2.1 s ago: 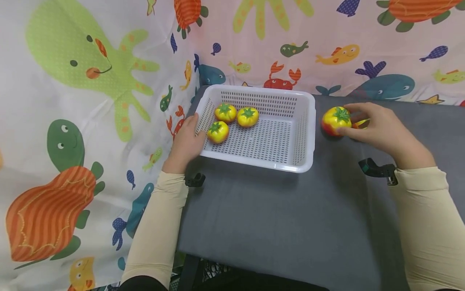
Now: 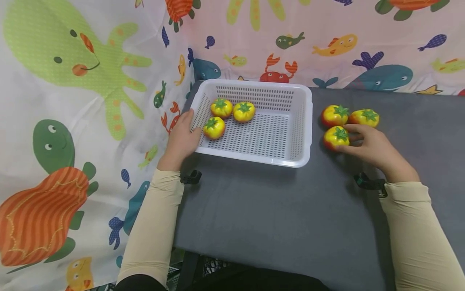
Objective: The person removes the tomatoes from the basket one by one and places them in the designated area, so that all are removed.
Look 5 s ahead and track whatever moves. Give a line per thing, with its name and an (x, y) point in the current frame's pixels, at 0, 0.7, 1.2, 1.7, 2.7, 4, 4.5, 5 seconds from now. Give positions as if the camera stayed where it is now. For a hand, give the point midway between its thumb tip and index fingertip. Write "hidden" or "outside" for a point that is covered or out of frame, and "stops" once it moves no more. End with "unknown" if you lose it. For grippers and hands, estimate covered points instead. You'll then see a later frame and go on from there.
right hand: (338, 137) (344, 138) (349, 133) (336, 125) (301, 111) (269, 107) (257, 106) (247, 104)

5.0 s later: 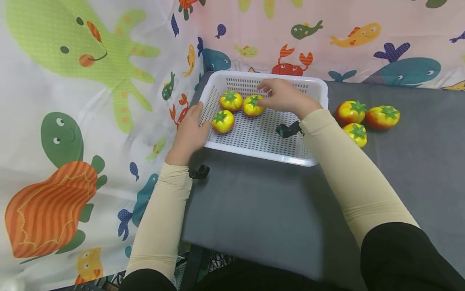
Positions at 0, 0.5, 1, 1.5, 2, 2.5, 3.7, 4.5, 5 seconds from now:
yellow-red toy tomato: (254, 106) (253, 105) (253, 105) (252, 106) (252, 107) (252, 107) (254, 109) (281, 105) (305, 105)
right hand: (258, 98) (254, 100) (252, 104) (250, 106) (251, 107) (251, 106) (252, 106) (280, 100) (305, 97)

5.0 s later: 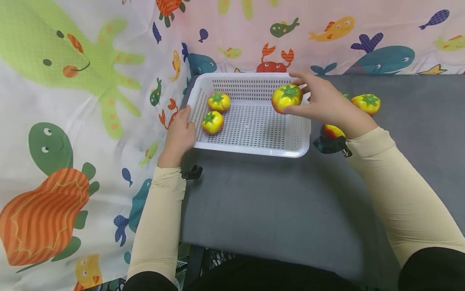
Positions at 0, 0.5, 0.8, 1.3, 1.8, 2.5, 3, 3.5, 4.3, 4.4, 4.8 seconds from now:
yellow-red toy tomato: (287, 99) (315, 98) (331, 101) (353, 106) (374, 112) (372, 124) (367, 125) (366, 125) stops
right hand: (287, 91) (316, 91) (333, 93) (355, 101) (375, 107) (372, 118) (368, 120) (367, 120) (380, 108) (381, 106) (362, 96)

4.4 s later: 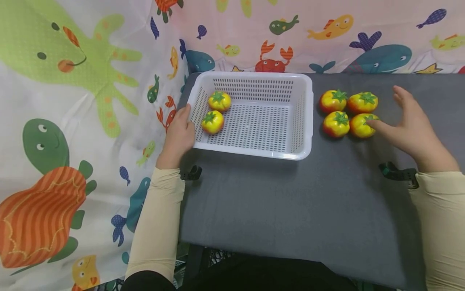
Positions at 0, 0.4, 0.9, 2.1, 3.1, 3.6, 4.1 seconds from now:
right hand: (381, 105) (363, 95) (326, 82) (260, 85) (223, 101) (212, 113) (211, 118)

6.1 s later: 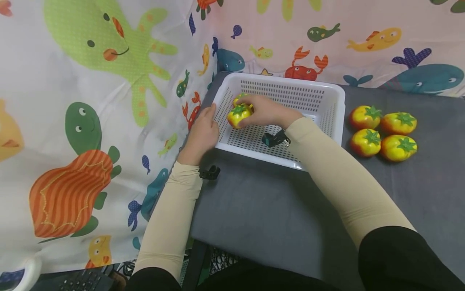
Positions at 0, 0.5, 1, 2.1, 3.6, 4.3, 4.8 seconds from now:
yellow-red toy tomato: (240, 116) (249, 113) (259, 115) (268, 123) (315, 129) (341, 139) (358, 150)
right hand: (239, 116) (247, 113) (257, 115) (266, 124) (314, 127) (341, 138) (359, 148)

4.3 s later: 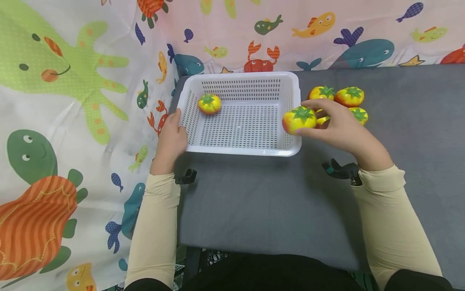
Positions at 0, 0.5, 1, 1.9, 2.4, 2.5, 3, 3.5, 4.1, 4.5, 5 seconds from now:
yellow-red toy tomato: (299, 120) (315, 128) (323, 135) (329, 142) stops
right hand: (299, 119) (317, 125) (324, 134) (328, 141) (329, 141) (330, 141) (330, 141) (331, 138) (332, 129) (328, 120) (311, 105)

